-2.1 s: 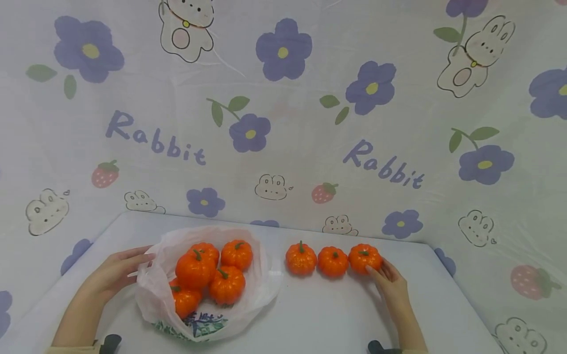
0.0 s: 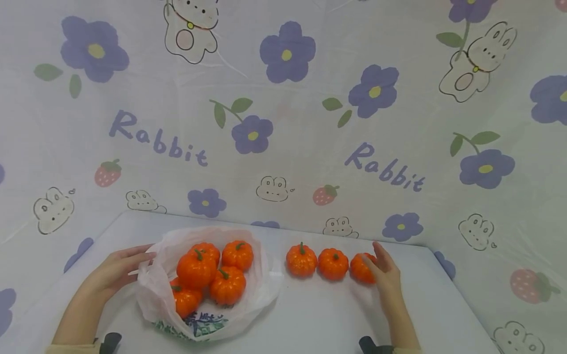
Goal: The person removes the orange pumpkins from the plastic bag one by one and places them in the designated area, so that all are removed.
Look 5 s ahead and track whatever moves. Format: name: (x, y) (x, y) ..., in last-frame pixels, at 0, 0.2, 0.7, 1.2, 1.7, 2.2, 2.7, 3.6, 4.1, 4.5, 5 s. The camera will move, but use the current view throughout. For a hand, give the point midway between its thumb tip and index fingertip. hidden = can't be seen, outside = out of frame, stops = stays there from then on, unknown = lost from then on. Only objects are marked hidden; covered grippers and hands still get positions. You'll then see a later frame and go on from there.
right hand: (367, 241) (358, 238) (340, 235) (319, 234) (297, 240) (274, 248) (258, 251) (233, 248) (226, 250) (221, 252) (219, 251)

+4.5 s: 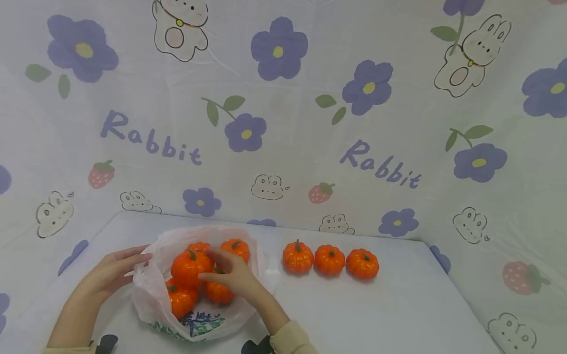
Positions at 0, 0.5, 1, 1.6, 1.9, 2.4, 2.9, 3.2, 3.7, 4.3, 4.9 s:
small orange pumpkin: (190, 269) (191, 268) (191, 268) (194, 270) (194, 268) (200, 261) (215, 254) (230, 249) (251, 243) (281, 237) (309, 235)
right hand: (216, 253) (214, 252) (213, 252) (216, 254) (217, 253) (221, 247) (236, 243) (248, 239) (268, 236) (294, 230) (321, 230)

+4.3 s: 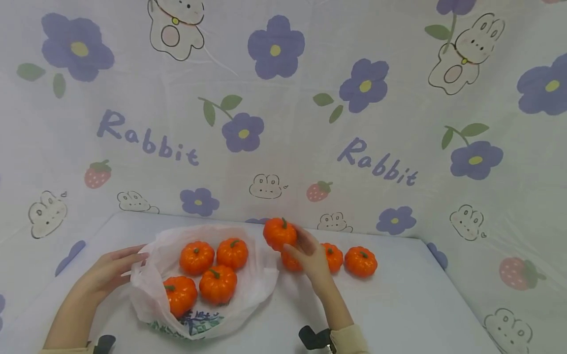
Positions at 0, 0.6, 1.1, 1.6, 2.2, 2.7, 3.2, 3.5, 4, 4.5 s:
small orange pumpkin: (280, 235) (307, 232) (331, 231) (352, 235) (373, 242) (387, 251) (392, 260) (391, 265) stops
right hand: (293, 228) (319, 227) (339, 228) (357, 231) (377, 237) (390, 246) (395, 254) (395, 258) (397, 257) (389, 244)

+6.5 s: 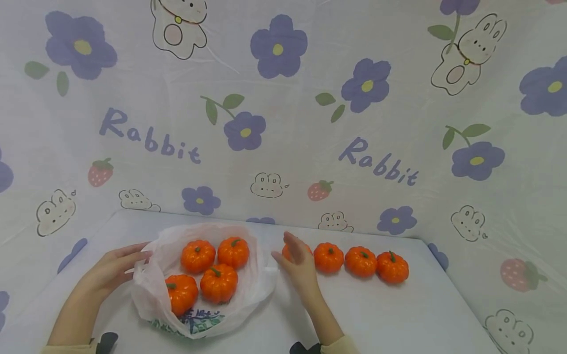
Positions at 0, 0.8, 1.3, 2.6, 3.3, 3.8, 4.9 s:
left hand: (169, 242) (168, 240) (166, 240) (161, 237) stops
right hand: (285, 236) (253, 252) (242, 259) (236, 266) (236, 266) (235, 267) (243, 261)

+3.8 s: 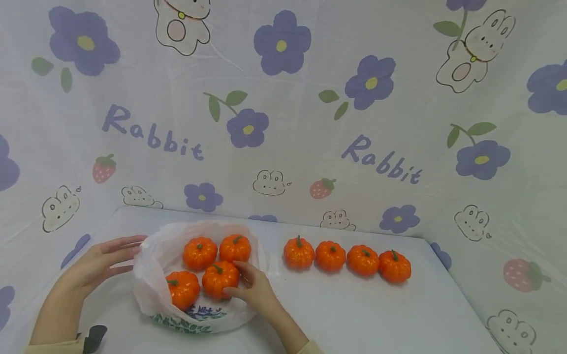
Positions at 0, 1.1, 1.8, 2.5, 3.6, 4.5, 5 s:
small orange pumpkin: (221, 280) (228, 274) (253, 262) (280, 268) (296, 277) stops
right hand: (238, 264) (246, 258) (269, 250) (294, 254) (307, 262) (297, 244) (262, 249)

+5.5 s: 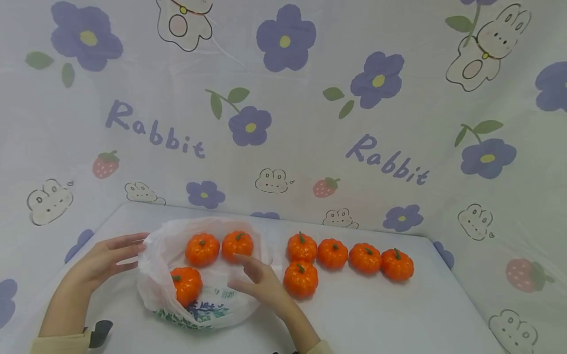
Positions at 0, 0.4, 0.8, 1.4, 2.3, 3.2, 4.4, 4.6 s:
small orange pumpkin: (185, 285) (185, 285) (185, 285) (186, 286) (187, 284) (204, 273) (276, 246) (290, 245)
right hand: (241, 258) (223, 264) (214, 269) (206, 272) (202, 272) (222, 261) (289, 239) (302, 239)

